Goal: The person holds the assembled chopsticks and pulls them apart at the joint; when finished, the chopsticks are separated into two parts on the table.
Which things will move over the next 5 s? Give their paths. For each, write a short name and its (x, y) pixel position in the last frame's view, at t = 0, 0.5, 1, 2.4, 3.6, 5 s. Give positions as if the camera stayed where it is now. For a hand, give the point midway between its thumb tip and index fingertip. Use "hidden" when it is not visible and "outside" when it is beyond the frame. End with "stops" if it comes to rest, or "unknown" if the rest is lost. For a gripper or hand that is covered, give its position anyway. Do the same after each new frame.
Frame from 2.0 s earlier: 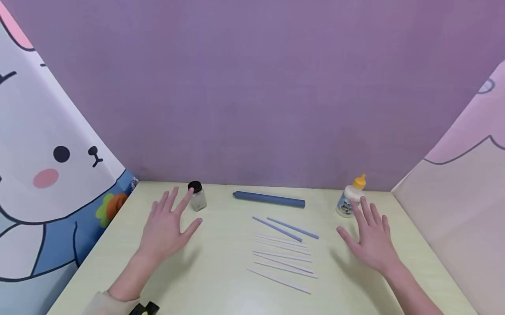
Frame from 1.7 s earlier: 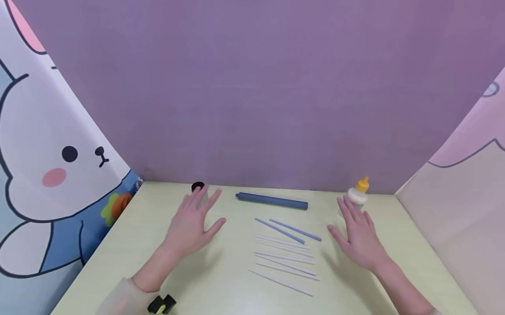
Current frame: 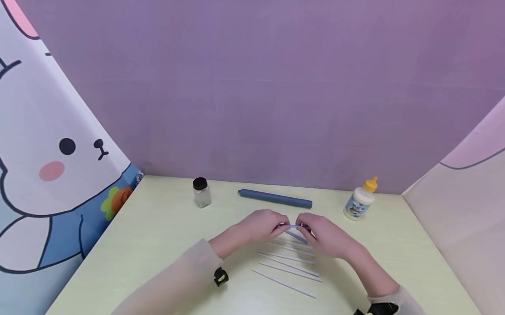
blue chopstick tip half: (282, 227) (275, 231) (277, 232) (240, 222) (226, 229) (213, 230)
blue chopstick handle half: (301, 227) (295, 233) (293, 232) (325, 220) (339, 237) (353, 246)
blue chopstick tip half: (287, 232) (287, 232) (287, 232) (287, 232) (287, 232) (274, 222)
left hand: (286, 230) (278, 235) (279, 235) (243, 224) (227, 229) (271, 221)
right hand: (296, 230) (289, 236) (289, 238) (322, 227) (336, 239) (292, 232)

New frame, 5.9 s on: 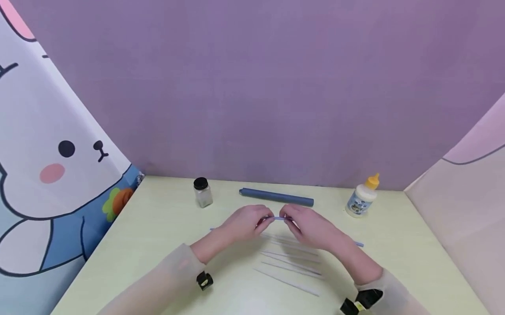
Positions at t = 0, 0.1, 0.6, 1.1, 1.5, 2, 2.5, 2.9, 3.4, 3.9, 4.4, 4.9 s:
blue chopstick tip half: (268, 219) (269, 220) (266, 227) (267, 226) (265, 228) (237, 227) (233, 240) (233, 244) (232, 238) (227, 237) (221, 235) (221, 235)
blue chopstick handle half: (286, 220) (288, 220) (284, 228) (287, 227) (295, 229) (328, 226) (341, 241) (342, 247) (344, 249) (354, 254) (363, 258) (363, 258)
white chopstick handle half: (302, 244) (302, 244) (302, 244) (302, 244) (302, 244) (302, 244) (302, 244) (302, 244) (302, 244) (302, 244) (294, 241) (289, 234)
left hand: (272, 221) (273, 222) (270, 229) (273, 230) (270, 233) (243, 228) (235, 241) (232, 245) (234, 241) (261, 231) (273, 235) (274, 235)
right hand: (282, 221) (281, 222) (277, 229) (280, 230) (287, 232) (322, 228) (336, 241) (339, 249) (341, 251) (309, 235) (293, 240) (291, 234)

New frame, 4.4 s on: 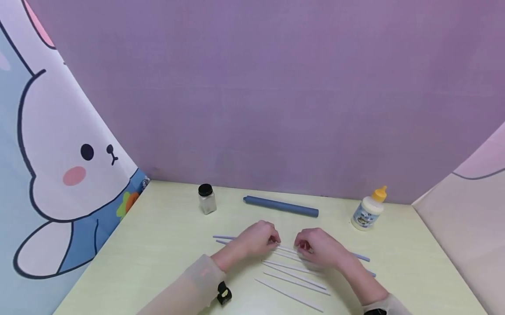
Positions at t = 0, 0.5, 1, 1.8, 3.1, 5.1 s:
white chopstick handle half: (298, 252) (293, 244) (291, 240) (291, 249) (290, 256) hidden
left hand: (277, 245) (277, 245) (278, 244) (275, 254) (273, 259) unknown
right hand: (297, 250) (295, 245) (291, 246) (293, 257) (294, 263) unknown

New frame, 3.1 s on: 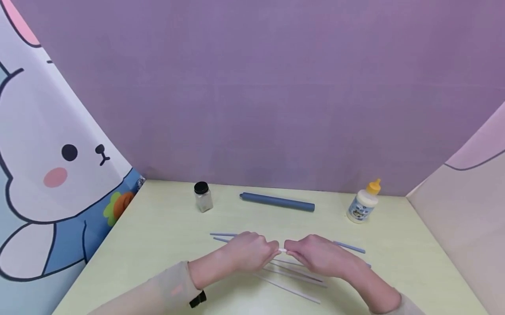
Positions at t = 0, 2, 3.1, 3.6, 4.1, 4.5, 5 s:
white chopstick tip half: (279, 250) hidden (224, 260) (225, 253) (226, 251) (220, 250) (213, 248)
white chopstick handle half: (286, 251) hidden (355, 266) (348, 267) (347, 264) (351, 270) (351, 270)

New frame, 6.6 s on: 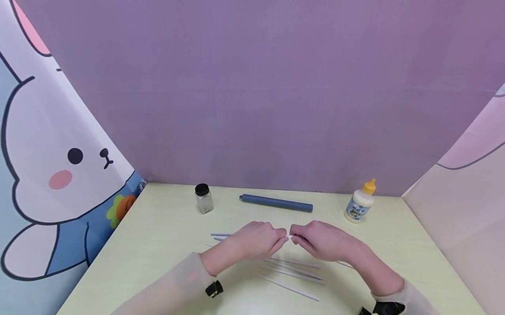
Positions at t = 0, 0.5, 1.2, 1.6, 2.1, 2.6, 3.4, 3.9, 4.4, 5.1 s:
white chopstick tip half: (286, 236) (283, 237) (283, 243) (285, 240) (284, 240) (284, 243) (282, 241) (235, 233) (227, 250) (225, 260)
white chopstick handle half: (293, 237) (290, 238) (290, 243) (293, 242) (292, 240) (291, 244) (289, 241) (354, 222) (354, 247) (346, 268)
left hand: (278, 242) (275, 243) (275, 249) (276, 248) (276, 248) (274, 249) (273, 245) (227, 239) (225, 252) (224, 261)
right hand: (294, 243) (293, 244) (294, 248) (296, 247) (297, 247) (296, 249) (293, 247) (356, 234) (355, 251) (345, 271)

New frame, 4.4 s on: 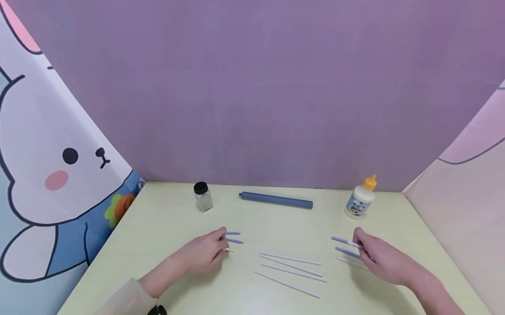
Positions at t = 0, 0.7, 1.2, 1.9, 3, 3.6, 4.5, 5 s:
white chopstick tip half: (226, 249) (225, 259) (226, 258) hidden (209, 256) hidden hidden hidden
white chopstick handle half: (354, 245) (347, 266) (347, 271) hidden hidden hidden hidden hidden
white chopstick tip half: (275, 256) (275, 256) (275, 256) (275, 256) (282, 245) (279, 233) (278, 243) (279, 242)
white chopstick handle half: (305, 262) (305, 262) (305, 262) (305, 262) (295, 245) (287, 232) (285, 243) (287, 242)
left hand: (224, 251) (223, 260) (226, 258) (268, 247) (279, 247) (272, 239) (269, 247) (270, 247)
right hand: (356, 249) (345, 269) (347, 273) (317, 257) (295, 246) (291, 240) (289, 249) (292, 248)

